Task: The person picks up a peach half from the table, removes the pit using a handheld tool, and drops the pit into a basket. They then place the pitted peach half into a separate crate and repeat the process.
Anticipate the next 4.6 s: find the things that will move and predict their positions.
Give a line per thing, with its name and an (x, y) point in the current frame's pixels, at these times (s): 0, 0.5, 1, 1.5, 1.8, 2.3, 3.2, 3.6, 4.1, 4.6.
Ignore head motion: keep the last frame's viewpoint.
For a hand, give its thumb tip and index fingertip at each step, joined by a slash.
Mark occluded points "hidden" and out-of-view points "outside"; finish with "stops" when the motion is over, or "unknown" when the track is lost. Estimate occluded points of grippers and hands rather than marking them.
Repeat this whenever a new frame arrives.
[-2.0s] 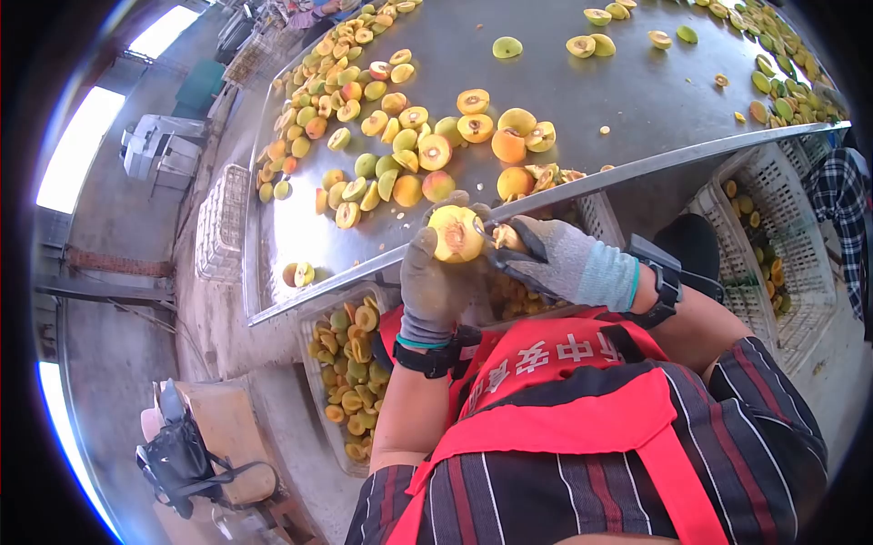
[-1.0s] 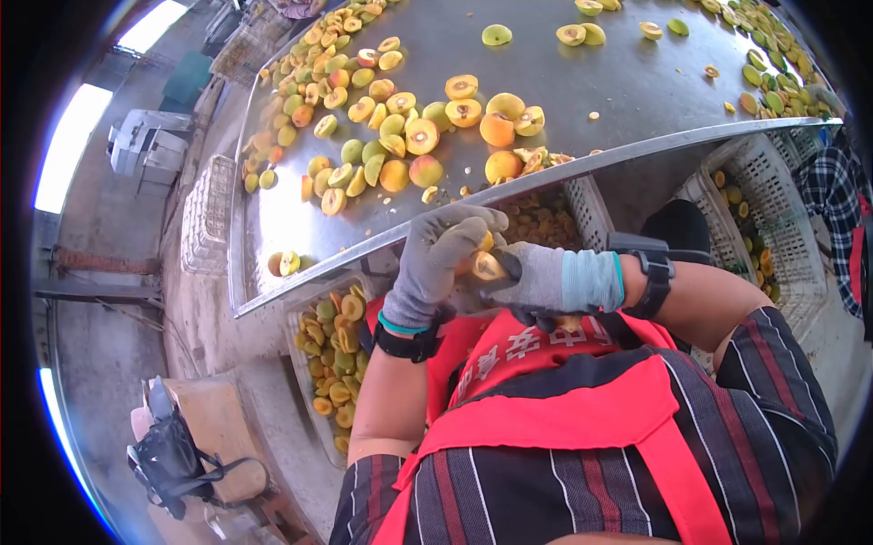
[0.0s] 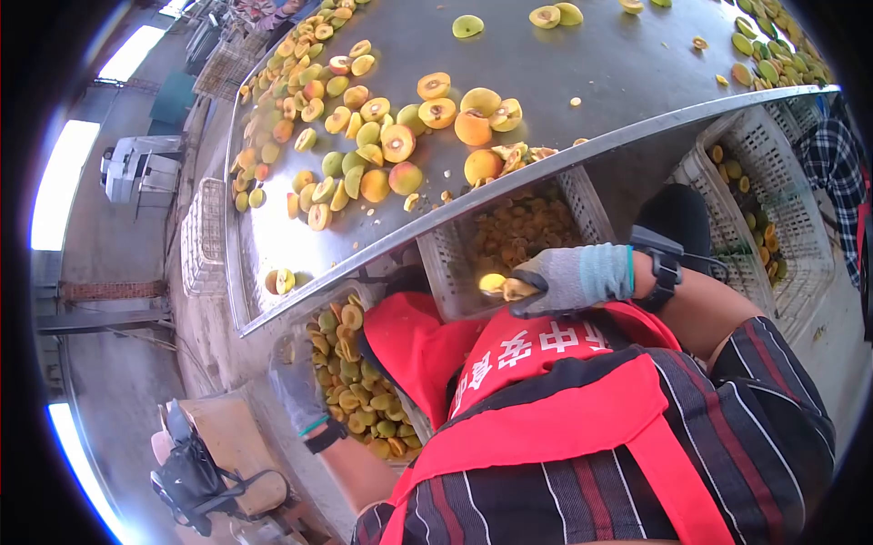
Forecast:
wooden-handled pitting tool: (516, 287) (559, 255) (474, 260) (461, 267) (466, 283) (462, 291) (509, 269) (495, 275) (469, 222) (452, 268)
orange-yellow peach half: (483, 168) (485, 157) (422, 242) (428, 266) (438, 269) (432, 262) hidden hidden hidden hidden
small yellow-green peach half: (284, 281) (284, 281) (284, 281) (284, 281) (284, 281) (284, 281) (284, 281) (335, 240) (427, 242) (409, 268)
left hand: (296, 337)/(282, 328) (493, 168)/(468, 158) (381, 233)/(434, 200) (399, 254)/(424, 224) (426, 251)/(447, 233) (398, 248)/(435, 212) (269, 292)/(264, 291) (337, 244)/(324, 236) (419, 257)/(411, 214) (390, 284)/(405, 233)
right hand: (512, 313)/(521, 303) (550, 277)/(563, 277) (473, 289)/(480, 289) (448, 292)/(456, 291) (457, 316)/(469, 314) (458, 302)/(473, 327) (508, 297)/(513, 294) (488, 298)/(498, 298) (444, 236)/(441, 225) (451, 296)/(452, 261)

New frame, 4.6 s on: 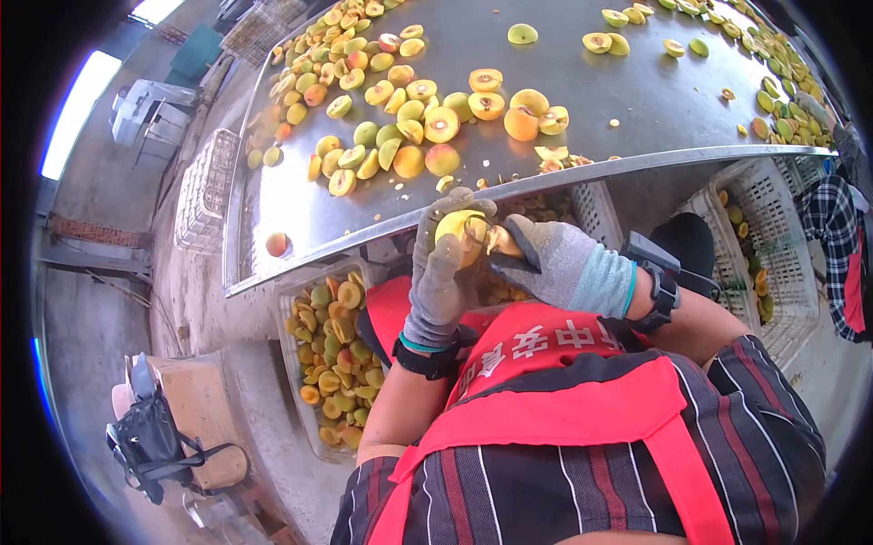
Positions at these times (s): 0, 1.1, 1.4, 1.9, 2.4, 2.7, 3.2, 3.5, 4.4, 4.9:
wooden-handled pitting tool: (503, 241) (503, 261) (513, 243) (536, 263) (556, 224) (513, 223) (505, 232) (503, 246) (527, 247) (550, 250)
small yellow-green peach half: (461, 233) (486, 234) (419, 231) hidden hidden hidden hidden hidden hidden hidden
red-green peach half: (442, 159) (442, 159) (442, 159) (442, 159) (433, 174) (456, 214) (473, 226) (477, 230) (499, 215) (398, 246)
left hand: (450, 240)/(465, 198) (456, 208)/(495, 197) (374, 219)/(413, 197) (442, 173)/(423, 151) (424, 164)/(453, 154) (423, 199)/(467, 179) (438, 207)/(473, 189) (448, 199)/(483, 196) (460, 192)/(503, 178) (401, 238)/(397, 223)
right hand: (499, 268)/(502, 236) (498, 290)/(502, 300) (518, 264)/(528, 288) (536, 241)/(551, 287) (544, 240)/(546, 251) (505, 248)/(504, 230) (495, 260)/(494, 249) (494, 269)/(496, 257) (529, 239)/(538, 269) (550, 257)/(559, 289)

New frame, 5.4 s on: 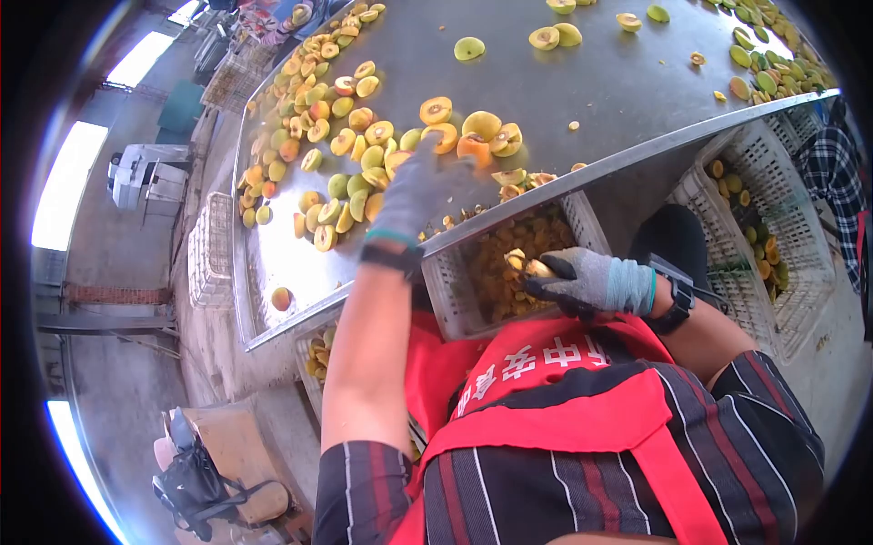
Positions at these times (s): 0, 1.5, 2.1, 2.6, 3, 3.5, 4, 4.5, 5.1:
wooden-handled pitting tool: (537, 268) (499, 282) (470, 290) (468, 314) (470, 307) (474, 316) (471, 314) (506, 301) (528, 293)
orange peach half: (473, 151) (429, 291) (445, 294) (450, 283) (453, 278) (439, 281) (435, 279) (356, 315) hidden
left hand: (467, 173)/(442, 149) (391, 301)/(432, 255) (406, 286)/(438, 254) (433, 270)/(452, 256) (423, 266)/(459, 242) (424, 292)/(432, 248) (422, 290)/(427, 248) (314, 323)/(347, 292) (397, 217)/(379, 185)
right hand: (530, 289)/(545, 293) (493, 309)/(510, 292) (461, 317)/(473, 314) (456, 339)/(471, 343) (459, 337)/(471, 344) (456, 307)/(475, 342) (459, 294)/(473, 336) (495, 291)/(515, 323) (517, 283)/(541, 310)

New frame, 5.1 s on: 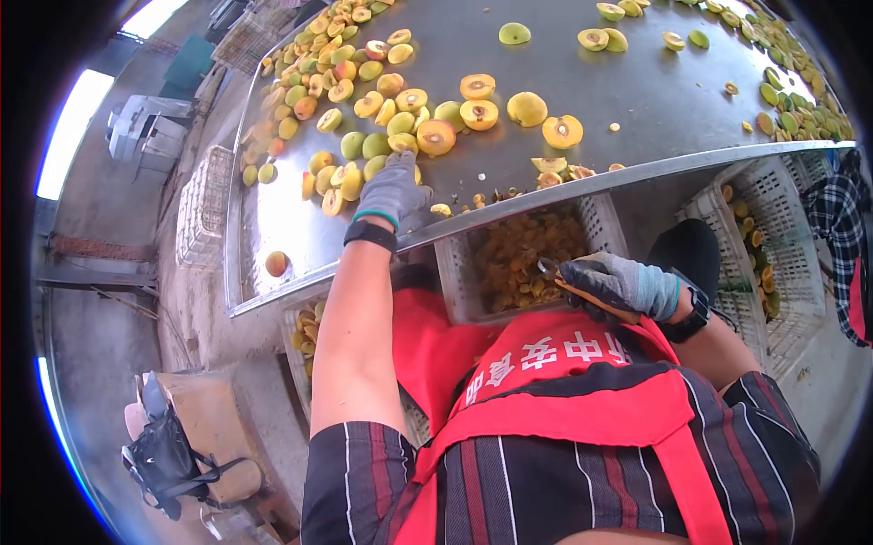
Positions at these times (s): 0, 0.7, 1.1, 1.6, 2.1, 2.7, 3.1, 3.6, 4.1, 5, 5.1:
wooden-handled pitting tool: (570, 282) (523, 241) (514, 251) (517, 275) (534, 290) (561, 265) (570, 265) (505, 252) (510, 271) (510, 289) (506, 292)
golden peach half: (412, 173) (475, 245) (487, 270) (503, 271) (497, 260) hidden hidden hidden hidden hidden hidden
green peach half: (374, 168) (374, 168) (374, 168) (374, 168) (374, 168) (374, 168) (403, 194) (474, 294) (500, 315) (504, 329) (504, 327)
left hand: (424, 188)/(408, 152) (415, 220)/(473, 191) (461, 232)/(479, 207) (474, 228)/(497, 213) (441, 221)/(473, 199) (374, 210)/(357, 188) (402, 198)/(398, 185) (417, 232)/(470, 212) (446, 238)/(480, 221) (470, 253)/(500, 239) (475, 252)/(504, 240)
right hand: (566, 269)/(577, 301) (510, 262)/(515, 265) (497, 272)/(509, 281) (502, 296)/(508, 314) (533, 266)/(551, 314) (556, 286)/(561, 292) (567, 293)/(567, 291) (502, 279)/(499, 250) (497, 297)/(500, 285) (501, 323)/(505, 317) (500, 322)/(506, 315)

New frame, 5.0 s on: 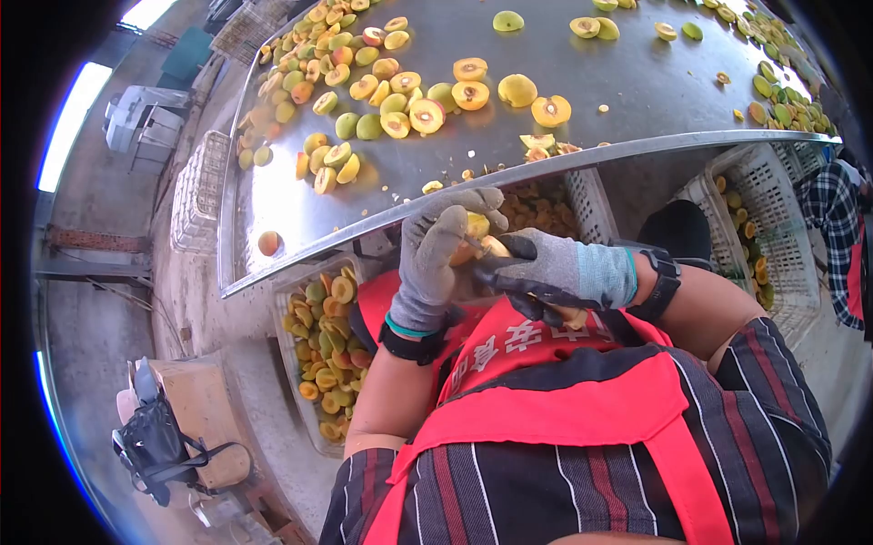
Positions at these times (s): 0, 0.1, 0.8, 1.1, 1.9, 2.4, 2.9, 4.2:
wooden-handled pitting tool: (494, 249) (491, 254) (513, 244) (559, 237) (534, 211) (488, 217) (481, 252) (520, 197)
green peach half: (471, 233) (473, 235) (462, 194) (369, 291) hidden hidden hidden hidden
yellow-green peach half: (348, 169) (348, 169) (348, 169) (348, 169) (402, 157) (434, 219) (404, 256) (325, 308)
left hand: (452, 209)/(484, 199) (458, 208)/(488, 200) (428, 175)/(469, 153) (353, 286)/(382, 272) (382, 159)/(394, 147) (417, 211)/(449, 191) (435, 225)/(437, 218) (343, 285)/(337, 275)
right hand: (484, 282)/(490, 280) (484, 283)/(490, 279) (514, 222)/(526, 263) (558, 234)/(566, 269) (526, 213)/(527, 242) (473, 235)/(482, 239) (468, 268)/(472, 264) (520, 220)/(519, 208)

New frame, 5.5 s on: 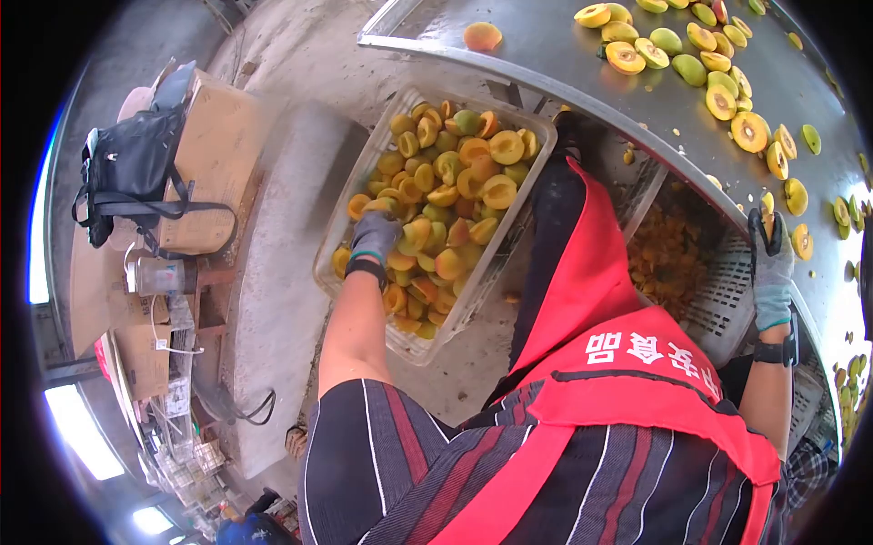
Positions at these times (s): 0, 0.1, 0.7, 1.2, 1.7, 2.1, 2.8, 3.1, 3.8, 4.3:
wooden-handled pitting tool: (768, 218) (768, 216) (770, 215) (773, 220) (789, 241) (792, 248) (781, 253) (770, 250) (766, 250) (761, 248)
left hand: (399, 221)/(392, 215) (405, 216)/(393, 205) (431, 320)/(420, 299) (416, 209)/(399, 184) (385, 273)/(372, 253) (376, 255)/(370, 243) (423, 203)/(412, 192) (502, 157)/(487, 130) (472, 115)/(451, 94) (459, 118)/(440, 104)
right hand: (760, 234)/(758, 211) (759, 236)/(756, 210) (766, 240)/(756, 212) (760, 240)/(759, 215) (772, 253)/(780, 234) (776, 259)/(782, 240) (765, 256)/(775, 237) (755, 257)/(772, 234) (749, 262)/(769, 233) (747, 246)/(755, 222)

